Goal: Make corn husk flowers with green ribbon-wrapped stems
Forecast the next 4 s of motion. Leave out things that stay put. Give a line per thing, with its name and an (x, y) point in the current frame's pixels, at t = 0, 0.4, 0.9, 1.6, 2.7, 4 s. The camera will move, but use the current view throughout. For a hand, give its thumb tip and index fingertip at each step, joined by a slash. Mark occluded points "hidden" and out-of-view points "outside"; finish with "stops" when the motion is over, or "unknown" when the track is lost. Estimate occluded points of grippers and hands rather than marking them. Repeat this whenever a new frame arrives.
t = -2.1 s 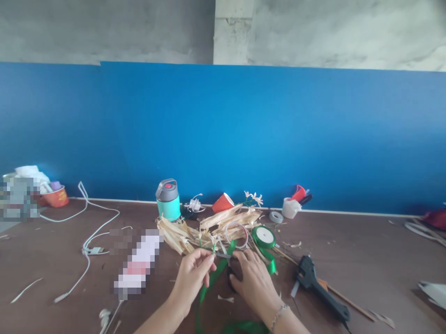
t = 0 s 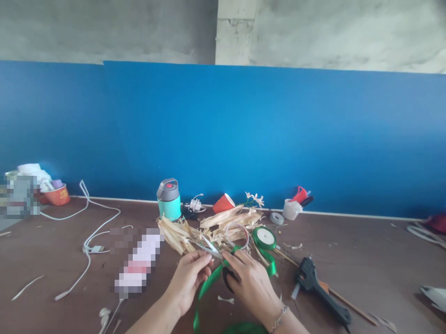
corn husk flower with green-wrapped stem: (207, 245) (207, 245) (206, 245) (208, 247) (208, 241) (226, 251)
black-handled scissors: (223, 260) (223, 260) (224, 260) (223, 260) (239, 253) (236, 266)
left hand: (214, 255)/(212, 264) (213, 255)/(211, 262) (213, 255)/(210, 260) (215, 257)/(212, 265) (212, 250)/(210, 261) (231, 276)/(226, 279)
right hand: (235, 274)/(221, 253) (235, 274)/(222, 255) (235, 272)/(223, 257) (234, 275)/(222, 255) (243, 260)/(243, 256) (225, 265)/(231, 275)

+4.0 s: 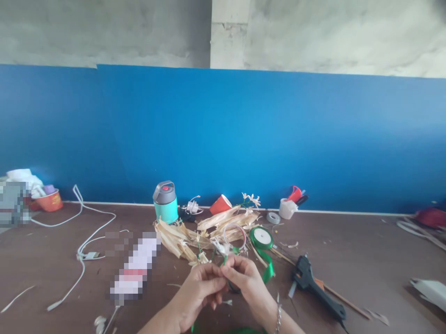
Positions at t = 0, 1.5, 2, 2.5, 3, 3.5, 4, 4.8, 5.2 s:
corn husk flower with green-wrapped stem: (224, 252) (222, 253) (223, 250) (238, 239) (214, 237) hidden hidden hidden hidden
corn husk flower with thin bare stem: hidden hidden hidden hidden hidden hidden hidden (258, 232) (232, 217)
left hand: (228, 277)/(224, 281) (230, 276)/(229, 287) (227, 271)/(224, 283) (225, 271)/(222, 271) (196, 243)/(196, 242) (196, 241)/(202, 240) (220, 233)/(222, 235) (219, 230)/(221, 234) (233, 229)/(234, 228)
right hand: (223, 267)/(228, 276) (221, 269)/(224, 283) (218, 271)/(214, 268) (232, 250)/(232, 254) (220, 248)/(215, 238) (249, 234)/(243, 236) (267, 238)/(269, 233) (255, 225)/(254, 229) (237, 223)/(232, 224)

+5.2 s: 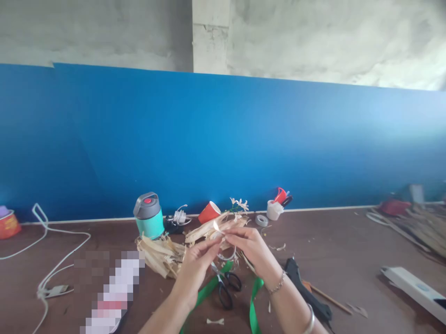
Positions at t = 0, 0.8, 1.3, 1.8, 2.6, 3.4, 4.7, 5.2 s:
corn husk flower with thin bare stem: (220, 228) (191, 221) (155, 209) (146, 206) (177, 211) (174, 213) (184, 214) (181, 215)
length of green satin ribbon: (208, 289) (208, 289) (192, 288) (193, 282) (193, 320) stops
left hand: (221, 243)/(223, 240) (195, 227)/(194, 233) (159, 221)/(161, 226) (156, 214)/(155, 215) (177, 218)/(180, 218) (178, 220)/(182, 218) (187, 226)/(191, 233) (179, 221)/(189, 221)
right hand: (225, 235)/(220, 235) (211, 292)/(200, 291) (212, 272)/(203, 274) (207, 271)/(199, 272) (198, 259)/(193, 265) (199, 269)/(191, 284) (195, 267)/(189, 279) (197, 270)/(190, 287)

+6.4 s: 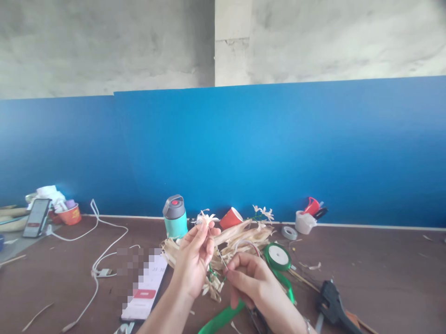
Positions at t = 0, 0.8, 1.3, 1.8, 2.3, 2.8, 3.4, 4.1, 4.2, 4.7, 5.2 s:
corn husk flower with thin bare stem: (206, 219) (203, 219) (204, 219) (204, 218) (203, 218) (204, 217) (201, 216) (200, 218) (200, 218) (196, 215) (197, 215)
left hand: (208, 225)/(211, 225) (208, 224)/(212, 227) (206, 224)/(213, 226) (206, 224)/(212, 224) (206, 223)/(209, 224) (206, 230)/(207, 225) (204, 228)/(206, 224) (204, 223)/(212, 222) (204, 223)/(212, 222) (197, 219)/(201, 217) (199, 220)/(203, 219)
right hand: (223, 267)/(228, 275) (223, 270)/(221, 281) (222, 262)/(223, 272) (226, 261)/(222, 274) (226, 262)/(223, 275) (227, 260)/(224, 273) (229, 260)/(227, 273) (231, 261)/(227, 275) stops

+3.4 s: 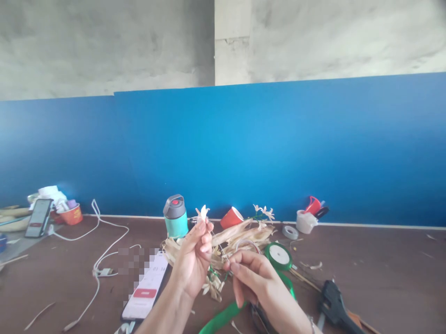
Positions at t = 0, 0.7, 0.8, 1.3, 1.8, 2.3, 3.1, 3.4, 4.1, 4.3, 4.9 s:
left hand: (204, 227)/(206, 224) (204, 223)/(212, 222) (204, 222)/(212, 221) (197, 218)/(201, 216) (199, 219)/(203, 218) (200, 221)/(205, 220) (199, 220)/(206, 218) (202, 223)/(209, 221) (204, 225)/(210, 221) (203, 224)/(209, 222) (206, 226)/(211, 224)

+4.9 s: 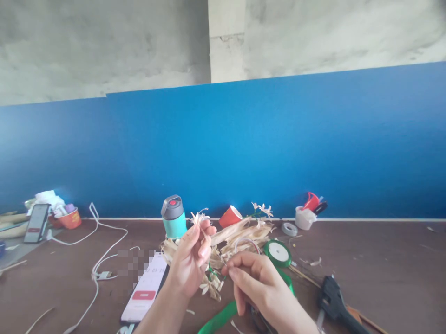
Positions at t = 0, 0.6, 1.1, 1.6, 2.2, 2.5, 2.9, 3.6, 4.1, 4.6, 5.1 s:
corn husk flower with thin bare stem: (199, 219) (198, 220) (200, 221) (203, 219) (229, 228) (240, 240) (239, 239) (243, 243) (242, 244) (238, 239) (240, 239)
left hand: (201, 226)/(207, 224) (202, 228)/(208, 226) (203, 229)/(208, 229) (211, 232)/(218, 234) (230, 239)/(232, 245) (246, 257)/(239, 264) (242, 250)/(244, 260) (243, 251)/(246, 265) (247, 257)/(243, 271) (242, 249)/(240, 265) (241, 249)/(245, 261)
right hand: (227, 265)/(225, 276) (226, 267)/(224, 277) (224, 268)/(222, 279) (220, 263)/(219, 276) (245, 238)/(241, 230) (248, 240)/(245, 229) (246, 238)/(247, 237) (245, 239)/(242, 237) (245, 240)/(241, 238) (236, 249)/(239, 252) (241, 248)/(245, 254)

